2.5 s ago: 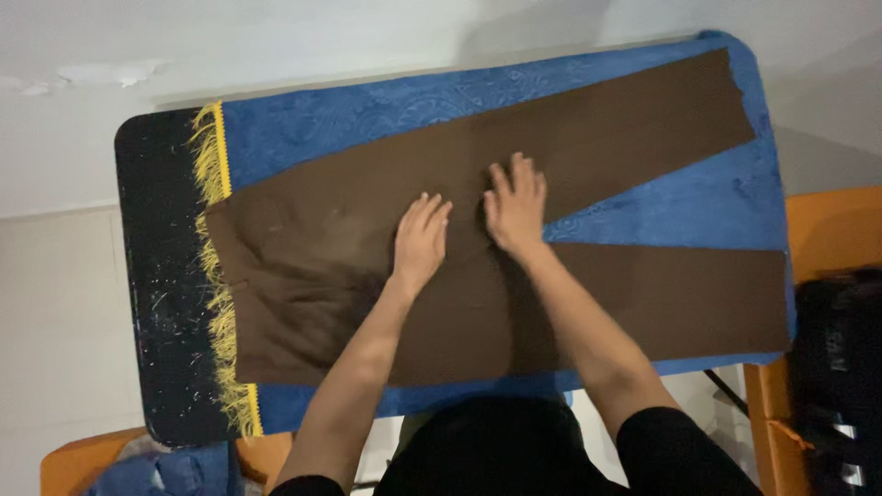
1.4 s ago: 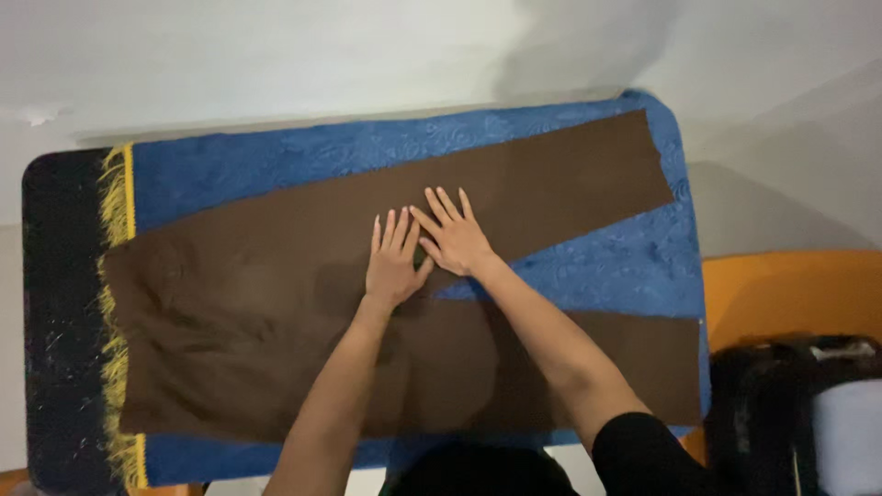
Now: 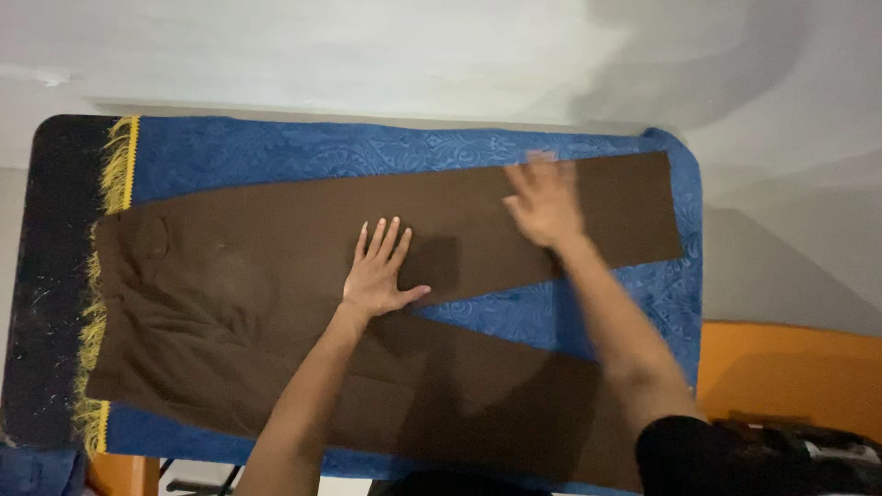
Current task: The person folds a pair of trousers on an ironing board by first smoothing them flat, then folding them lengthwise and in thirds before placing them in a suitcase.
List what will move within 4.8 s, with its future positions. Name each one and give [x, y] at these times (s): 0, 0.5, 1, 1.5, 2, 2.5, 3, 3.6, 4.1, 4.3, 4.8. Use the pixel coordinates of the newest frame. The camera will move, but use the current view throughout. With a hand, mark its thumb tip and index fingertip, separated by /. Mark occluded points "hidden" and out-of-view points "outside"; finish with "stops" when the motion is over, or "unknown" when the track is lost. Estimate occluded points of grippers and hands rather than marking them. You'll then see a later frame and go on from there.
brown trousers: [365, 303] [365, 303] [365, 303] [365, 303] [365, 303] [365, 303] [351, 308] [354, 292] [348, 296] [339, 298] [336, 299]
left hand: [430, 291]/[406, 229] [429, 287]/[405, 226] [424, 286]/[401, 225] [358, 260]/[347, 222] [168, 259]/[148, 230] [133, 285]/[120, 256] [227, 354]/[228, 335] [176, 272]/[179, 273] [112, 352]/[74, 330] [87, 362]/[63, 351] [106, 384]/[85, 393]
right hand: [508, 202]/[512, 163] [605, 183]/[638, 148] [613, 235]/[636, 200] [406, 262]/[418, 225] [225, 298]/[220, 261] [214, 342]/[216, 309] [232, 345]/[236, 331] [235, 287]/[241, 259] [238, 272]/[254, 265] [224, 288]/[236, 275] [231, 317]/[228, 303]

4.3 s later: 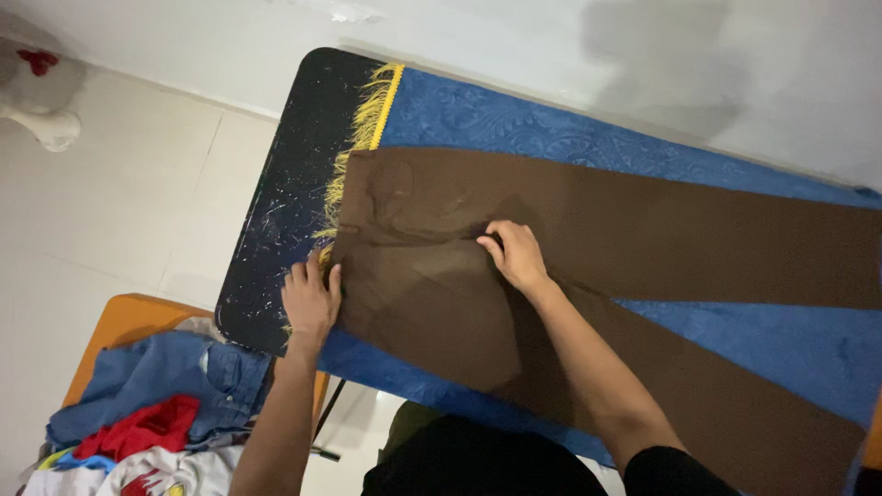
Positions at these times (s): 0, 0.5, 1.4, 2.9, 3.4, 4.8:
brown trousers: [572, 282] [575, 282] [581, 284] [598, 301] [613, 311] [639, 261]
left hand: [337, 267]/[316, 250] [336, 292]/[315, 294] [408, 243]/[407, 241] [467, 295]/[471, 281] [399, 328]/[371, 323] [434, 227]/[427, 223]
right hand: [480, 240]/[491, 231] [491, 268]/[490, 255] [499, 248]/[498, 230] [742, 416]/[772, 414] outside outside

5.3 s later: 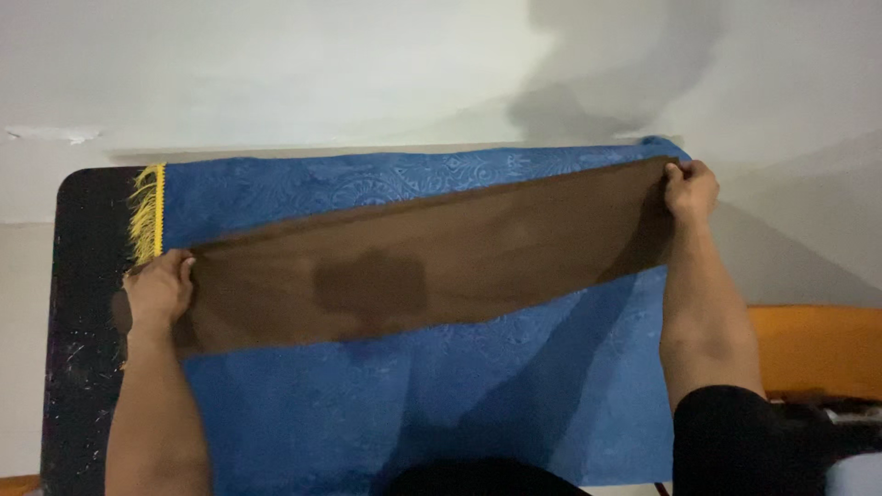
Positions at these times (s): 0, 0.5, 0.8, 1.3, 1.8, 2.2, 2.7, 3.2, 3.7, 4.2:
brown trousers: [420, 262] [412, 264] [413, 265] [412, 264] [421, 269] [430, 318] [435, 378] [431, 382] [424, 382] [441, 390]
left hand: [187, 260]/[185, 258] [212, 264]/[195, 249] [202, 250]/[189, 246] [200, 251]/[186, 235] [164, 271]/[155, 269] [109, 327]/[109, 320] [214, 341]/[206, 318] [398, 342]/[385, 326] [420, 342]/[408, 335] [530, 392]/[530, 371]
right hand: [671, 166]/[681, 169] [665, 166]/[681, 165] [664, 168]/[680, 167] [663, 172]/[684, 172] [711, 195]/[725, 193] [792, 287]/[804, 290] [710, 325]/[732, 314] [725, 360]/[736, 364] [726, 385]/[739, 379] [647, 393]/[661, 368]

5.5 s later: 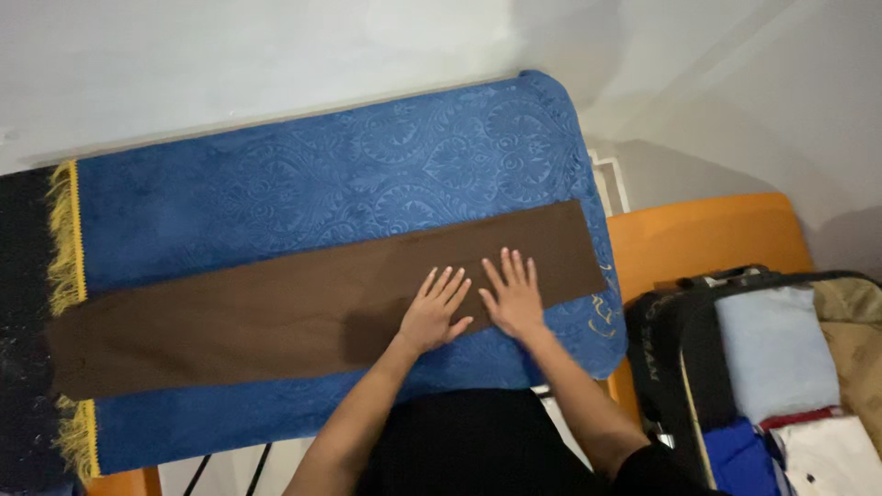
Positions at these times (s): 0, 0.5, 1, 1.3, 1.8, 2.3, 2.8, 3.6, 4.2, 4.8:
left hand: [468, 321]/[467, 281] [474, 327]/[461, 274] [473, 327]/[456, 272] [472, 325]/[454, 271] [437, 282]/[422, 247] [433, 282]/[417, 246] [355, 286]/[355, 261] [204, 313]/[196, 277] [32, 373]/[24, 369] [59, 390]/[37, 386]
right hand: [481, 290]/[484, 259] [547, 268]/[570, 240] [464, 288]/[468, 255] [554, 257]/[570, 228] [438, 263]/[436, 232] [550, 224]/[570, 195] [366, 286]/[363, 256] [352, 283]/[348, 253] [321, 278]/[315, 250] [43, 342]/[28, 325]

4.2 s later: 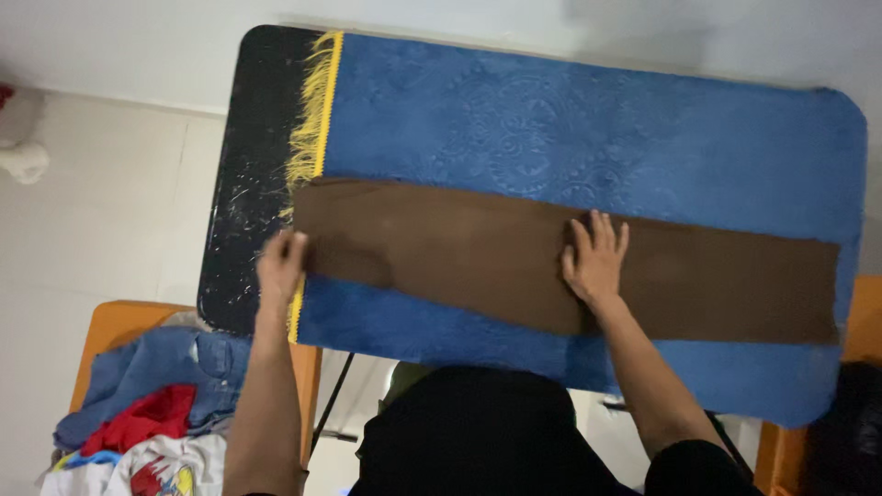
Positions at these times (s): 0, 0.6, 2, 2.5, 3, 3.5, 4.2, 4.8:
brown trousers: [544, 267] [562, 287] [545, 283] stops
left hand: [302, 237]/[287, 229] [311, 260]/[292, 249] [309, 262]/[262, 241] [380, 261]/[357, 222] [437, 239]/[441, 224] [480, 302]/[482, 242] [525, 273]/[533, 250] [573, 302]/[584, 242]
right hand: [568, 247]/[575, 218] [315, 213]/[308, 193] [353, 224]/[346, 197] [402, 288]/[405, 253] [469, 252]/[476, 223] [486, 274]/[502, 243] [569, 303]/[601, 286] [565, 332]/[604, 316]

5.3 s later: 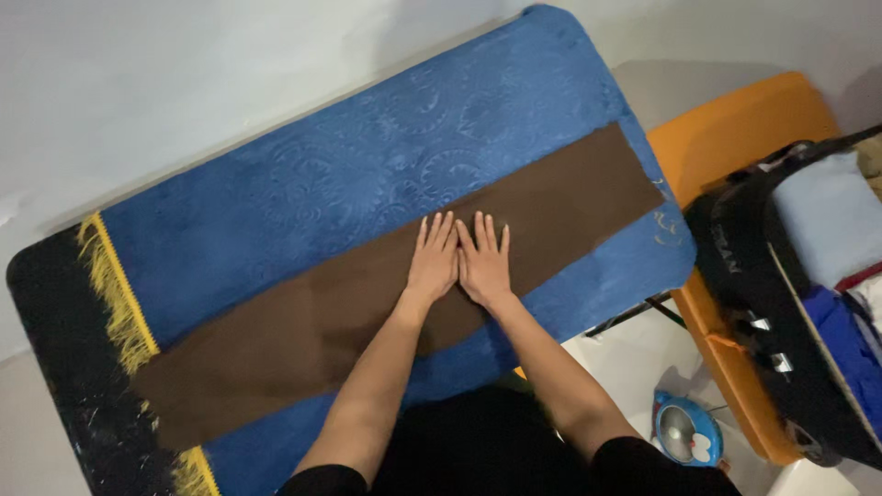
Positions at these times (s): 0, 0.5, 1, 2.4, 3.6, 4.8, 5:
brown trousers: [413, 289] [413, 289] [413, 289] [413, 289] [431, 282] [418, 273] [421, 272]
left hand: [460, 249]/[457, 222] [496, 266]/[470, 219] [521, 255]/[494, 208] [441, 293]/[445, 280] [245, 403]/[220, 398] [201, 337]/[171, 326] [187, 355]/[137, 372]
right hand: [461, 252]/[465, 222] [603, 232]/[631, 206] [480, 243]/[468, 214] [674, 205]/[684, 181] [658, 212]/[684, 193] [616, 132]/[624, 117] [642, 165]/[659, 149]

